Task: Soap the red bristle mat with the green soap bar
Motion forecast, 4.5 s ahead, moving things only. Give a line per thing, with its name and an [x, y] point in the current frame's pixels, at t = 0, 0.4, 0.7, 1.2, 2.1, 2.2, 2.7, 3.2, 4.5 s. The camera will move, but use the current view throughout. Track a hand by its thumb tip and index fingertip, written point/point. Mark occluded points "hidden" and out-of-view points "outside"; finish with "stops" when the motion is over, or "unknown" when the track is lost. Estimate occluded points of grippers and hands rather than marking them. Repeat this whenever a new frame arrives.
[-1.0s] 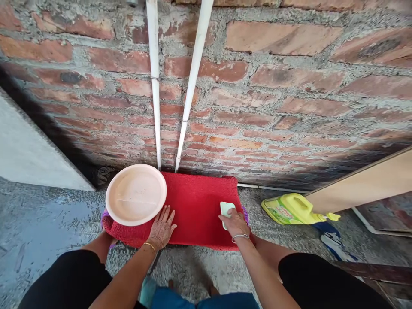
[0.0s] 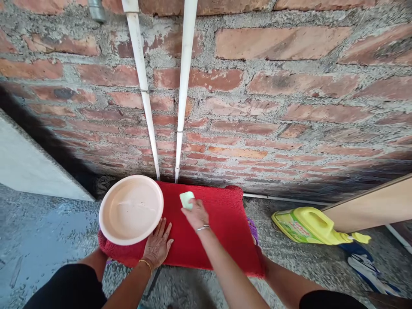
pale green soap bar: [188, 201] [186, 196] [184, 193] [181, 187] [173, 184] [201, 186] [198, 193] [197, 196] [252, 217]

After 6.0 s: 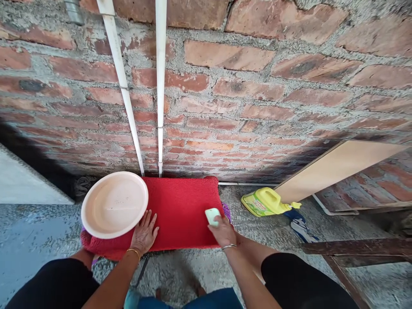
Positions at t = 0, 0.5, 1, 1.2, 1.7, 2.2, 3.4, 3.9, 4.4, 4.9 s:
pale green soap bar: hidden [186, 235] [235, 234] [230, 233] [172, 214] [212, 214] [186, 208] [153, 196] [179, 192] [172, 188]
left hand: [155, 226]/[155, 214] [155, 226]/[155, 215] [155, 226]/[155, 214] [155, 226]/[155, 214] [153, 226]/[153, 215] [141, 234]/[144, 222] [146, 233]/[148, 221] [150, 231]/[150, 218] stops

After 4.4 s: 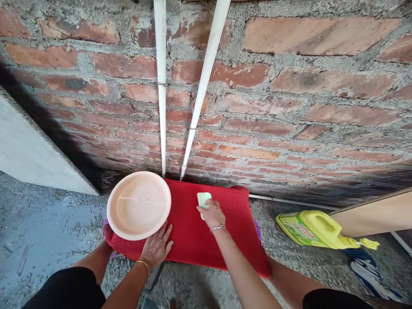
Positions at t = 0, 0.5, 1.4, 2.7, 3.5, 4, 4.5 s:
pale green soap bar: [205, 202] [196, 196] [254, 202] hidden [260, 207] [179, 199] [257, 212]
right hand: [199, 206]/[204, 205] [191, 203]/[195, 198] [242, 202]/[247, 202] unknown

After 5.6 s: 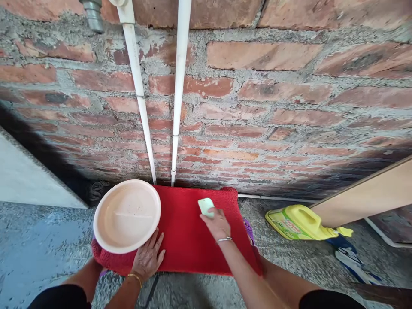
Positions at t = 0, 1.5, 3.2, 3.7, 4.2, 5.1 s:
pale green soap bar: [207, 208] [173, 188] hidden [215, 226] [208, 242] [252, 254]
right hand: [194, 213]/[198, 210] [172, 196]/[174, 191] unknown

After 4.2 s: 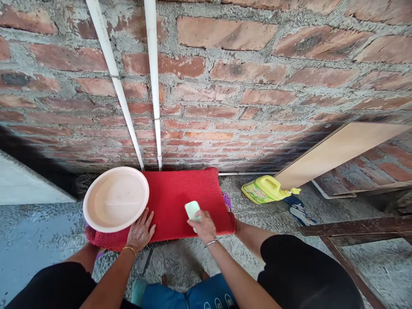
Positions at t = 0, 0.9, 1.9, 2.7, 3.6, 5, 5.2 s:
pale green soap bar: [193, 212] [228, 215] [157, 231] [151, 208] [152, 186] [215, 176] [202, 173]
left hand: [152, 224]/[153, 211] [152, 224]/[153, 211] [138, 226]/[145, 212] [137, 228]/[146, 217] [155, 218]/[156, 207] stops
right hand: [191, 218]/[195, 215] [210, 219]/[217, 218] [156, 242]/[159, 233] [146, 215]/[152, 208] [151, 192]/[153, 189] [209, 178]/[214, 179] [197, 176]/[201, 175]

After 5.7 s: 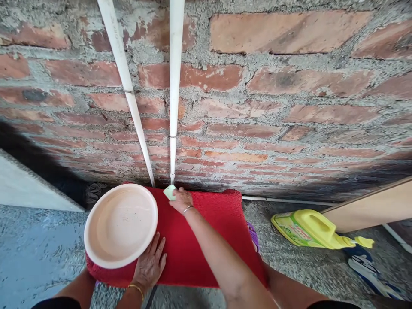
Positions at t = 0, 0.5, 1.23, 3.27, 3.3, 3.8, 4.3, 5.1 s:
pale green soap bar: [171, 192] [224, 202] [227, 212] [250, 241] [251, 242] [190, 255] [268, 272] [260, 281]
right hand: [170, 202]/[173, 196] [216, 207]/[222, 205] [223, 218]/[227, 215] unknown

